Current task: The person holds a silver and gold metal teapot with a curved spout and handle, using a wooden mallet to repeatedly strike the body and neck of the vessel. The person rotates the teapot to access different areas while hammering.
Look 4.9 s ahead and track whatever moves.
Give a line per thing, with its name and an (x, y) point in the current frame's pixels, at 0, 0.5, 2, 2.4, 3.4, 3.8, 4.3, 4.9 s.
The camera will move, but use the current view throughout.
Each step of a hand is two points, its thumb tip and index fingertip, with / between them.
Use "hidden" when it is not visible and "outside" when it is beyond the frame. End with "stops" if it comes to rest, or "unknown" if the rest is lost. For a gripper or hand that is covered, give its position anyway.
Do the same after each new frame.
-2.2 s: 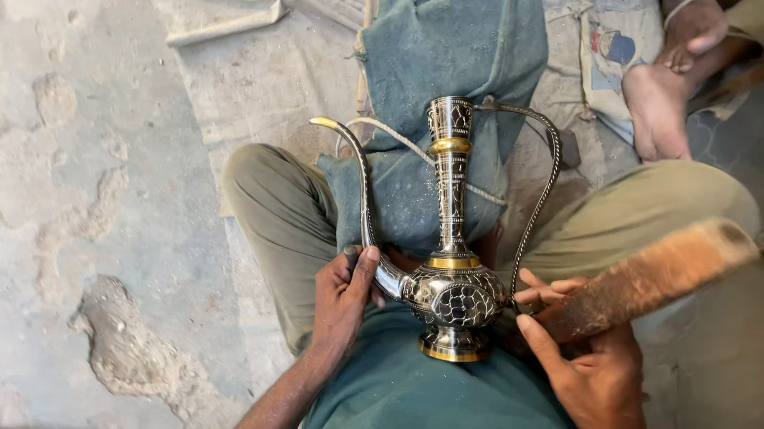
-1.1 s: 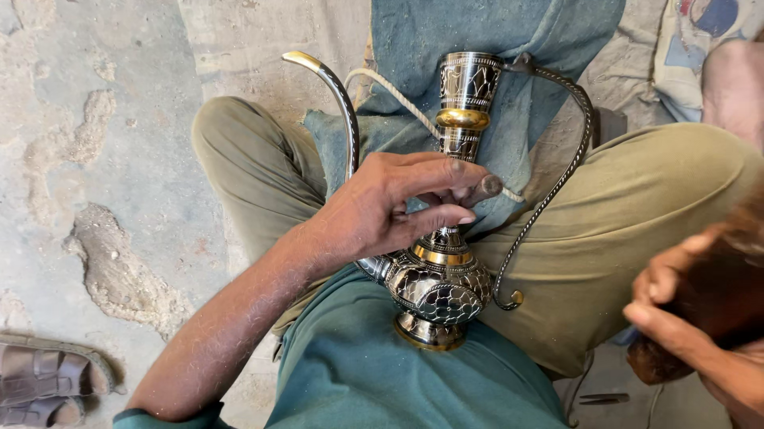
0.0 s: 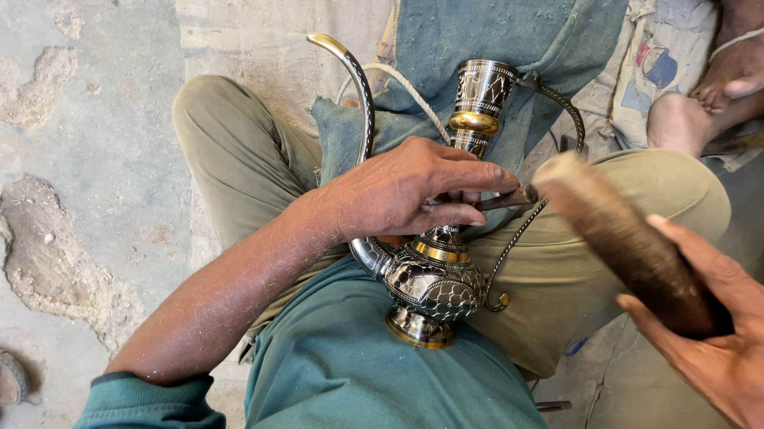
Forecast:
wooden mallet stick: (633, 248) (668, 249) (749, 301) (700, 240) (741, 356) (672, 240) (689, 228) (751, 315)
small metal chisel: (498, 201) (504, 202) (501, 202) (494, 201) (486, 191) (478, 193) (471, 196) (478, 196)
left hand: (482, 227)/(516, 181) (481, 226)/(518, 184) (483, 227)/(515, 184) (483, 222)/(515, 185) (475, 212)/(496, 165) (469, 214)/(490, 171) (465, 214)/(487, 172) (468, 214)/(485, 180)
right hand: (637, 291)/(664, 229) (622, 299)/(667, 245) (669, 296)/(681, 277) (687, 310)/(701, 301) (706, 301)/(723, 309) (707, 300)/(727, 313) (699, 297)/(718, 288) (687, 301)/(695, 295)

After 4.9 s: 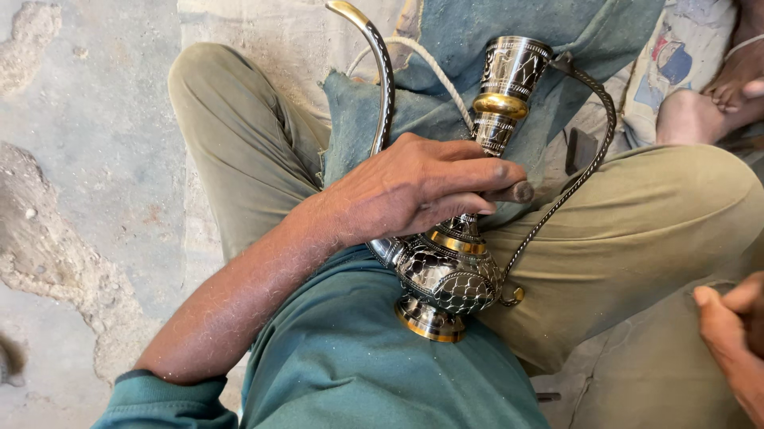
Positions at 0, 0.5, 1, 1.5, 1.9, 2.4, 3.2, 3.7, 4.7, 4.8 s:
wooden mallet stick: (752, 316) (677, 380) (622, 269) (635, 281) (601, 276) (578, 285) (604, 284) (650, 303) (645, 334) (640, 341)
small metal chisel: (503, 194) (528, 186) (551, 204) (549, 205) (546, 208) (542, 211) (547, 214) (550, 210) (558, 168) (563, 163)
left hand: (491, 213)/(511, 177) (517, 213)/(542, 164) (536, 226)/(566, 191) (535, 229)/(566, 193) (536, 230)/(568, 195) (534, 232)/(568, 199) (529, 230)/(568, 199) (529, 226)/(571, 193) (547, 195)/(565, 156) (549, 192)/(565, 156)
right hand: (689, 299)/(697, 294) (648, 286)/(645, 282) (607, 310)/(592, 308) (594, 337)/(592, 318) (591, 338)/(604, 310) (608, 321)/(584, 320) (579, 336)/(599, 340) (610, 324)/(613, 334) (605, 336)/(628, 300) (597, 330)/(627, 287)

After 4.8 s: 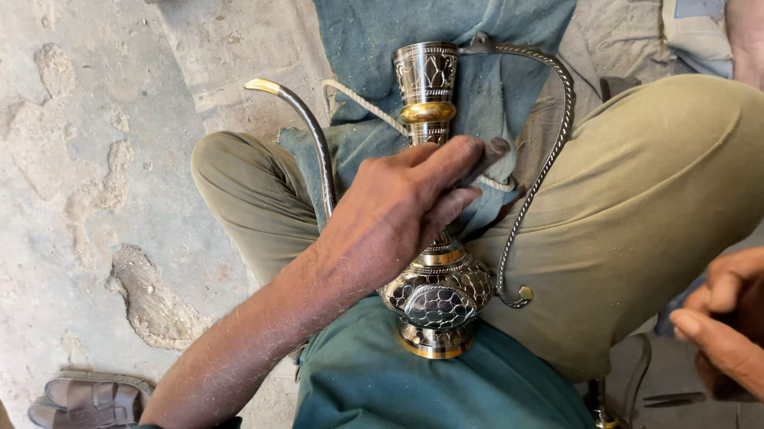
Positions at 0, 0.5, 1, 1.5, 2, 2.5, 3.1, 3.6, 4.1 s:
wooden mallet stick: (738, 334) (660, 176) (628, 199) (700, 144) (672, 161) (762, 156) (666, 213) (669, 206) (693, 193)
small metal chisel: (476, 167) (481, 164) (480, 166) (477, 163) (482, 165) (474, 169) (476, 176) (477, 183) (477, 184)
left hand: (473, 200)/(475, 160) (474, 192)/(488, 145) (476, 194)/(485, 152) (476, 195)/(483, 150) (476, 195)/(482, 153) (470, 197)/(478, 151) (472, 202)/(486, 153) (474, 207)/(489, 157) (469, 215)/(488, 161)
right hand: (673, 323)/(703, 263) (654, 308)/(668, 261) (645, 295)/(667, 248) (669, 275)/(699, 248) (659, 273)/(669, 231) (672, 273)/(683, 240) (699, 285)/(705, 240) (702, 299)/(713, 272) (690, 306)/(703, 281)

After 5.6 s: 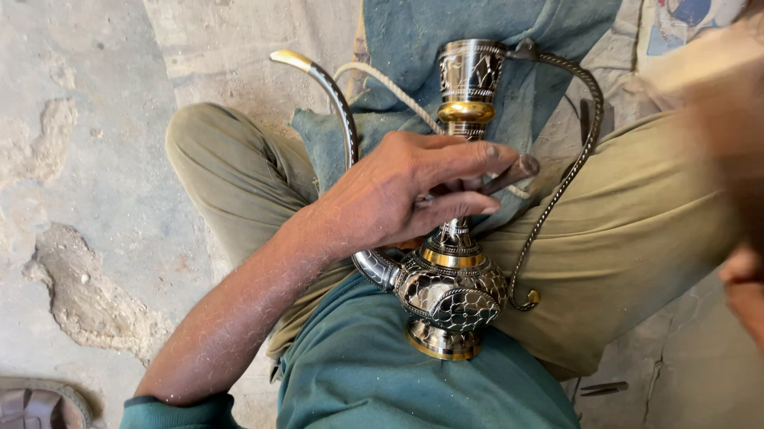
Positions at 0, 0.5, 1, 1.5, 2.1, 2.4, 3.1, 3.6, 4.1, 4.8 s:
wooden mallet stick: (728, 143) (712, 159) (697, 174) (747, 136) (700, 197) (681, 211) hidden hidden (685, 321) (663, 303)
small metal chisel: (499, 181) (503, 181) (502, 185) (499, 189) (493, 195) (487, 200) (498, 183) (504, 184) (332, 127) (440, 151)
left hand: (492, 213)/(516, 156) (492, 212)/(514, 152) (493, 215)/(514, 160) (489, 219)/(511, 162) (481, 229)/(504, 171) (476, 230)/(501, 176) (484, 217)/(502, 162) (497, 214)/(517, 156) (373, 158)/(348, 123) (460, 187)/(445, 156)
right hand: (688, 289)/(698, 273) (700, 289)/(706, 274) (708, 288)/(711, 275) (718, 286)/(718, 275) (730, 279)/(726, 269) (738, 277)/(730, 269) (755, 275)/(752, 273) (731, 276)/(731, 276) (704, 287)/(717, 294) (666, 259)/(688, 255)

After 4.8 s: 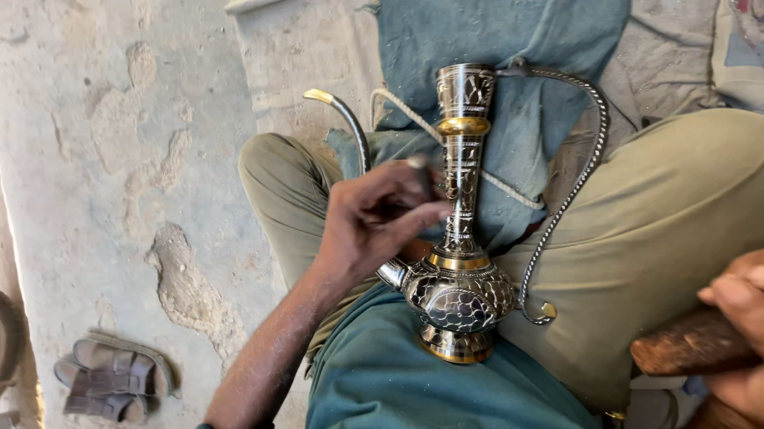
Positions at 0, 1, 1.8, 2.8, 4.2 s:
engraved silver and gold teapot: (460, 247) (460, 247) (460, 247) (470, 282) (444, 256)
wooden mallet stick: (698, 343) outside (704, 315) outside (758, 335)
small metal chisel: (423, 181) (453, 220) (400, 200) (450, 278) (463, 134)
left hand: (441, 212)/(428, 186) (455, 250)/(463, 203) (418, 212)/(417, 191) (489, 283)/(455, 254) (467, 169)/(455, 134)
right hand: (699, 293)/(724, 289) (751, 262)/(754, 221) (752, 273)/(750, 266) outside (694, 313)/(702, 284)

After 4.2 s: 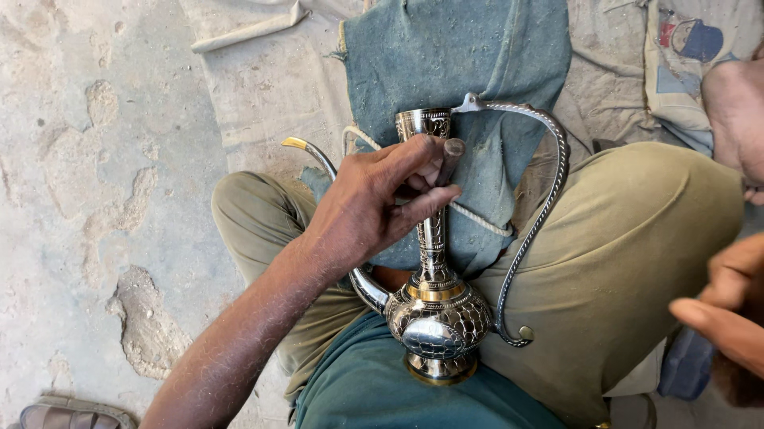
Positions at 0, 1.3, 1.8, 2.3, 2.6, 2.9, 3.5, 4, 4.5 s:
engraved silver and gold teapot: (434, 273) (434, 273) (434, 273) (434, 273) (434, 273) (435, 278) (435, 281) (429, 276) (409, 292)
wooden mallet stick: (743, 346) (665, 145) (703, 117) (760, 315) (748, 323) (716, 311) outside (703, 310) (692, 340)
small metal chisel: (445, 166) (457, 167) (462, 165) (453, 170) (347, 162) (418, 243) (405, 224) (363, 256) (318, 291)
left hand: (451, 197)/(439, 166) (457, 199)/(463, 144) (460, 196)/(467, 141) (453, 196)/(458, 142) (377, 183)/(375, 172) (445, 251)/(415, 232) (411, 226)/(448, 239) (403, 270)/(419, 263) (318, 294)/(325, 268)
right hand: (682, 326)/(686, 297) (679, 243)/(677, 186) (671, 243)/(683, 212) (690, 248)/(713, 243) (698, 257)/(726, 268) (712, 238)/(718, 247) (756, 233)/outside (696, 276)/(736, 250) (670, 302)/(720, 252)

